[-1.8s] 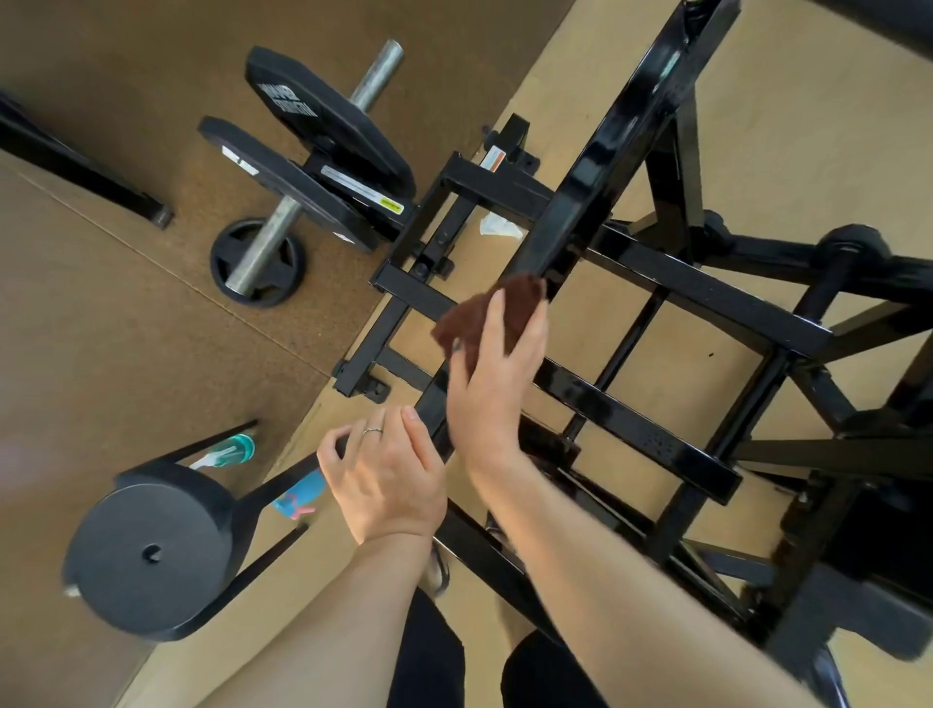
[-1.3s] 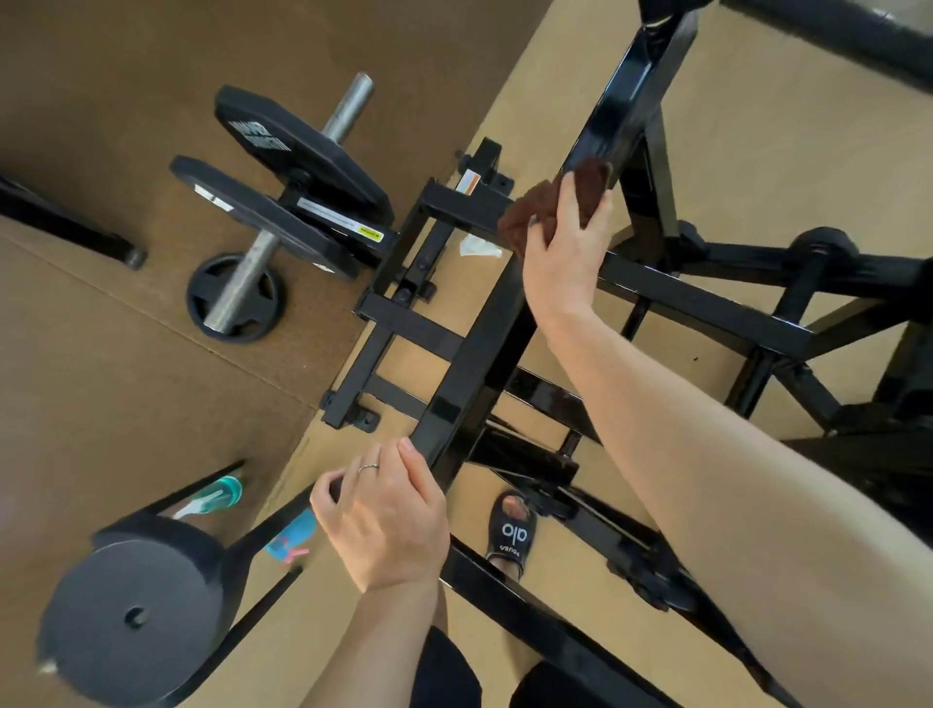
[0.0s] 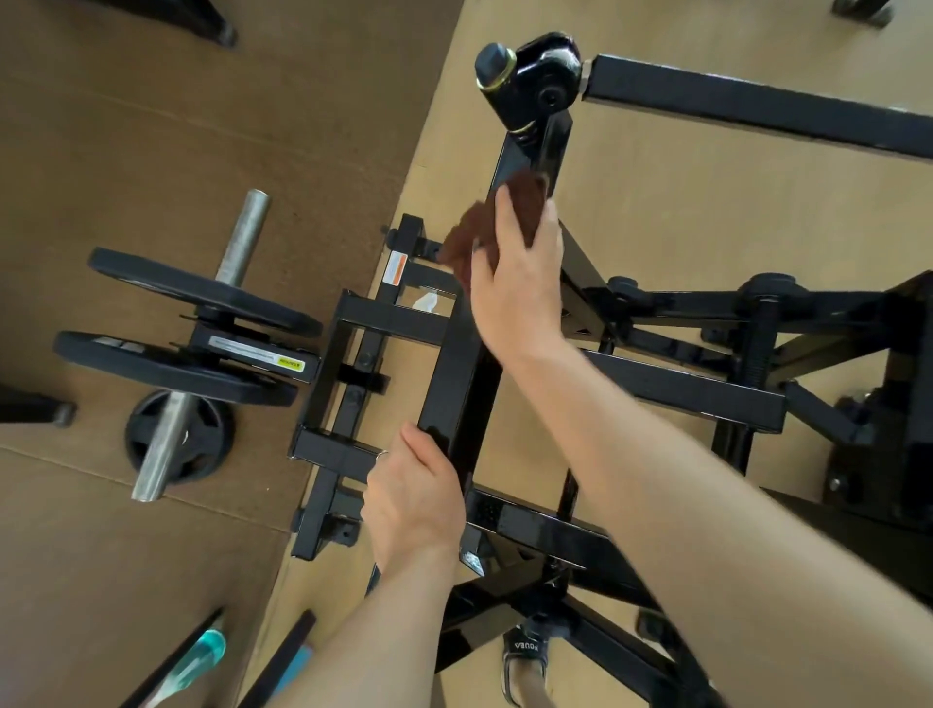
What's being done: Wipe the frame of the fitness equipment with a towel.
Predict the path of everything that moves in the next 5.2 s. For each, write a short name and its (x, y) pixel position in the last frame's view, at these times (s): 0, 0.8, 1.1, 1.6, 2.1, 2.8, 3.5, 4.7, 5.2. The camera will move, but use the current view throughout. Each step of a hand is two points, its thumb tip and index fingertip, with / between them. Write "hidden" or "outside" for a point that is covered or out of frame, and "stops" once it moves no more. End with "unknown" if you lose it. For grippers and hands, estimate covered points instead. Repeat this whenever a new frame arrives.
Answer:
brown towel: (490, 226) (506, 178) (509, 170) (514, 167) (514, 207) (512, 231) (582, 281) (615, 304) (583, 271)
left hand: (405, 429)/(433, 460) (440, 336)/(461, 365) (439, 337)/(458, 366) (437, 341)/(458, 368) (436, 341)/(459, 369) (434, 339)/(458, 369) (509, 222)/(479, 248) stops
right hand: (484, 246)/(511, 189) (499, 184)/(510, 139) (502, 178)/(507, 137) (509, 165)/(508, 126) (489, 240)/(501, 192) (491, 256)/(496, 220) (606, 265)/(596, 264) (638, 295)/(642, 306) (613, 267)/(609, 271)

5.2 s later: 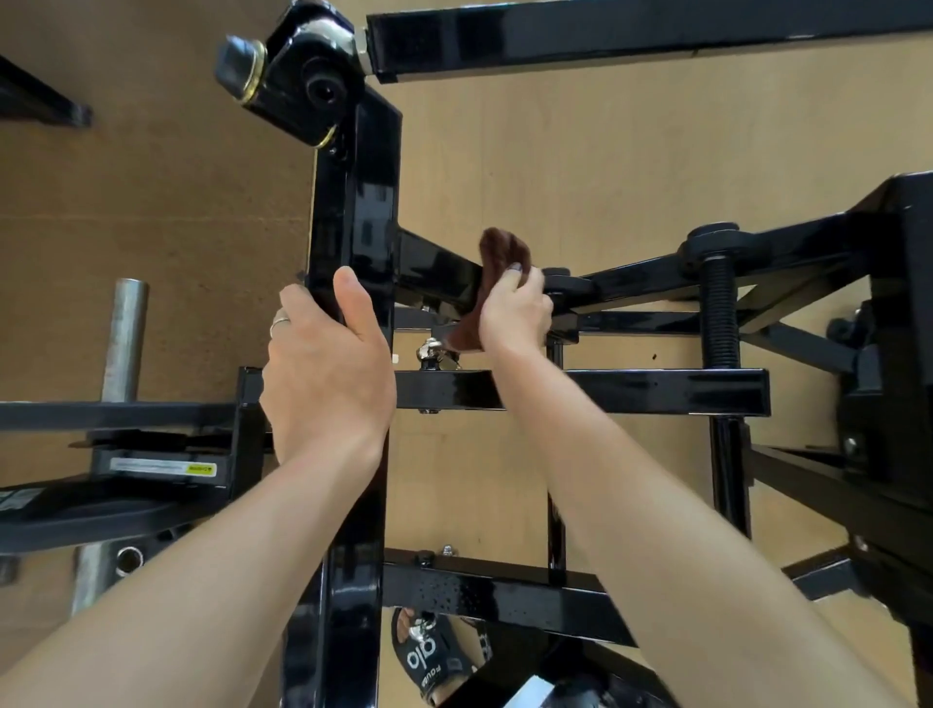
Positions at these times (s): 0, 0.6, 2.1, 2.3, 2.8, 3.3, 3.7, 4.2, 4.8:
brown towel: (493, 280) (448, 341) (659, 384) (612, 374) (682, 388) (541, 381) (637, 372) (451, 385) (477, 381)
left hand: (332, 270)/(324, 308) (334, 268)/(321, 303) (332, 265)/(304, 290) (331, 266)/(302, 290) stops
right hand: (522, 269)/(525, 271) (462, 359)/(457, 330) (670, 429)/(660, 379) (595, 415)/(597, 368) (694, 433)/(684, 379) (551, 424)/(528, 376) (635, 417)/(613, 356) (488, 423)/(442, 358) (497, 416)/(468, 349)

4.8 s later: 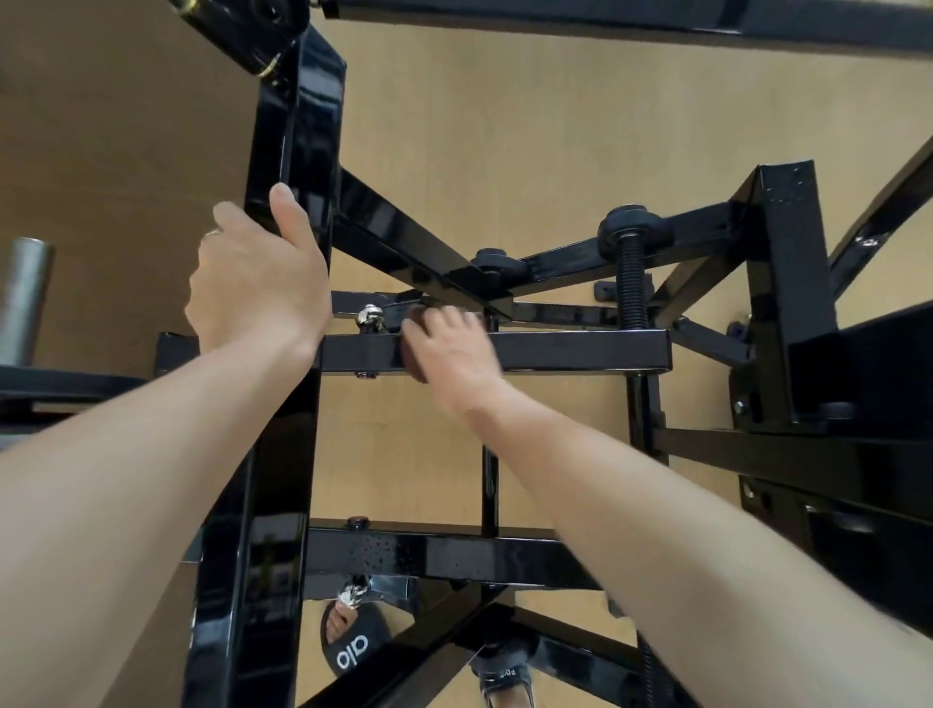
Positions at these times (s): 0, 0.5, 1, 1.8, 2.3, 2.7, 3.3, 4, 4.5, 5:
brown towel: (415, 342) (610, 344) (374, 337) (374, 338) (480, 329) (414, 415) (562, 552) (479, 545) (416, 535) (487, 557)
left hand: (263, 184)/(235, 228) (266, 182)/(241, 229) (267, 182)/(239, 223) (269, 183)/(240, 227) (268, 185)/(242, 227) (284, 219)/(203, 211) (296, 594)/(197, 568) (295, 592)/(195, 564) (292, 592)/(193, 569) (290, 591)/(188, 569)
right hand: (434, 375)/(407, 310) (611, 388)/(618, 319) (399, 376)/(371, 318) (407, 384)/(375, 320) (495, 389)/(470, 315) (428, 450)/(410, 388) (586, 610)/(553, 532) (500, 600)/(467, 527) (423, 581)/(396, 511) (517, 596)/(469, 559)

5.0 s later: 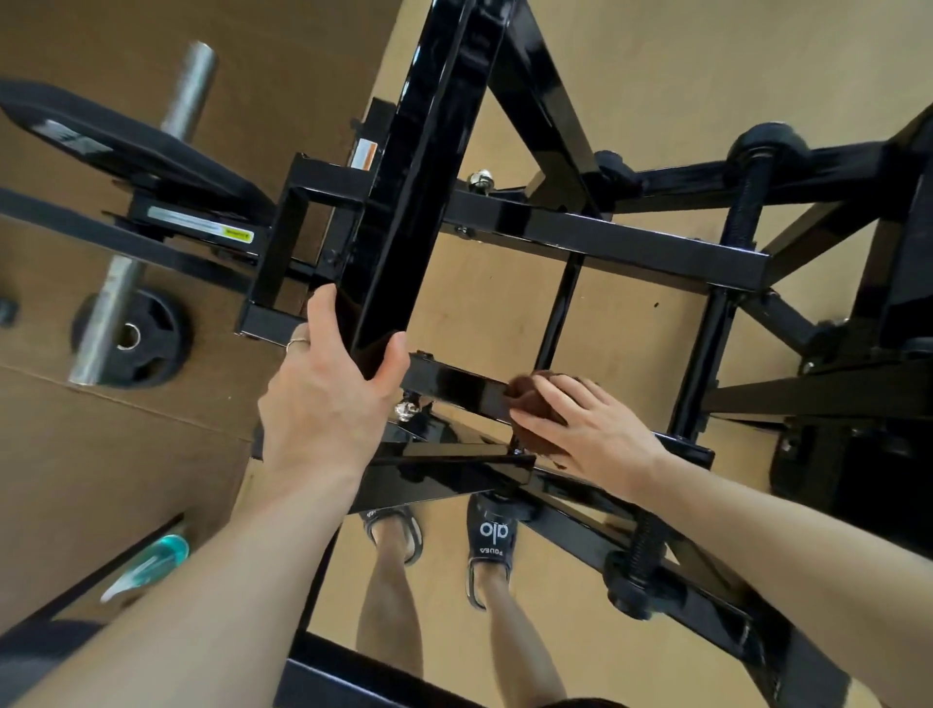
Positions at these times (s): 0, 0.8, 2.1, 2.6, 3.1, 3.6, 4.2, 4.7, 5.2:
brown towel: (529, 409) (502, 399) (505, 390) (480, 378) (621, 426) (674, 312) (679, 384) (678, 388) (555, 290)
right hand: (546, 447)/(514, 405) (528, 446)/(492, 407) (506, 428)/(499, 377) (469, 399)/(468, 354) (614, 476)/(616, 416) (653, 337)/(670, 295) (655, 404)/(660, 378) (657, 406)/(662, 382) (553, 286)/(557, 272)

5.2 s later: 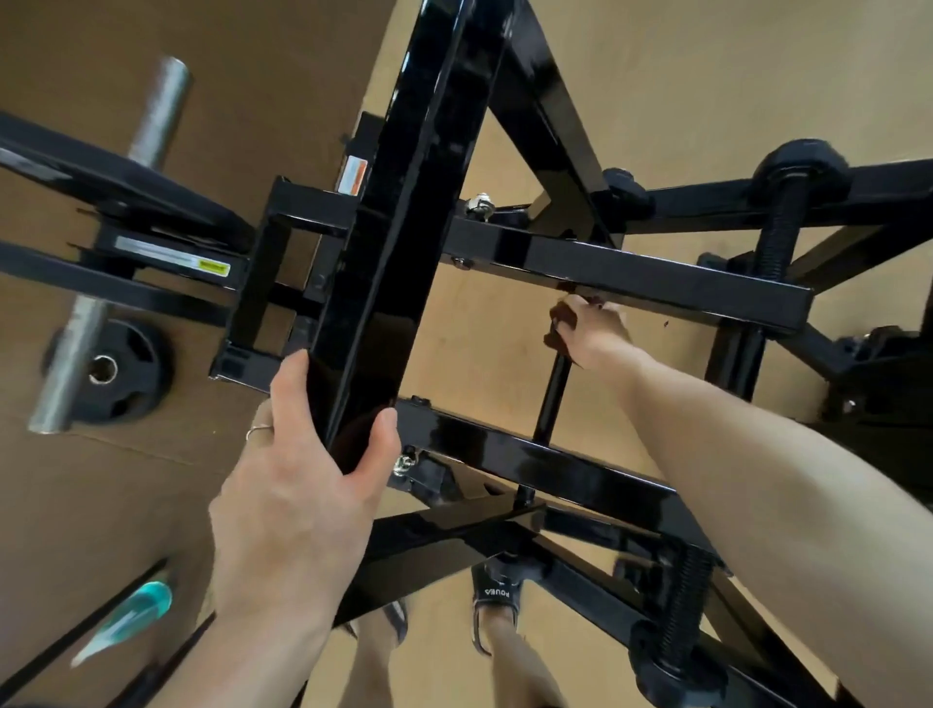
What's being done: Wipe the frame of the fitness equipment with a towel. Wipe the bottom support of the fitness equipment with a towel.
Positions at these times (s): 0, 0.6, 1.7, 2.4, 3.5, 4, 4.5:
brown towel: (563, 321) (558, 341) (410, 505) outside outside hidden hidden
left hand: (384, 409)/(299, 359) (388, 415)/(305, 365) (327, 414)/(282, 348) outside outside unknown
right hand: (561, 317)/(565, 301) (541, 355)/(538, 344) (401, 443)/(399, 362) outside outside unknown

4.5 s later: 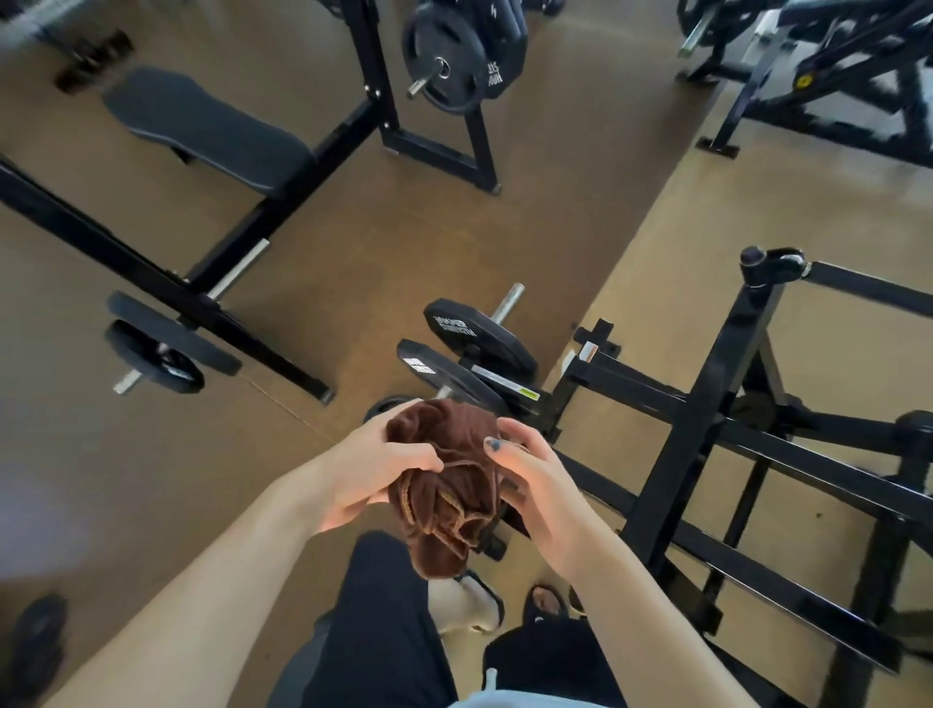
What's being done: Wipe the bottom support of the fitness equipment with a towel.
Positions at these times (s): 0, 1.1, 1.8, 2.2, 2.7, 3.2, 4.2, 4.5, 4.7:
brown towel: (445, 482) (238, 198) (420, 97) (514, 62) (584, 73) (615, 142) (663, 397) (655, 395) (615, 378)
left hand: (446, 462)/(462, 420) (227, 195)/(245, 183) (427, 75)/(433, 66) (539, 40)/(547, 31) (619, 64)/(626, 66) (644, 151)/(650, 161) (685, 398)/(690, 416) (690, 423)/(692, 433) (697, 433)/(695, 428)
right hand: (480, 446)/(483, 426) (241, 202)/(265, 186) (419, 82)/(446, 100) (523, 43)/(547, 86) (597, 77)/(609, 111) (635, 128)/(626, 192) (675, 382)/(666, 406) (657, 381)/(648, 403) (621, 368)/(608, 389)

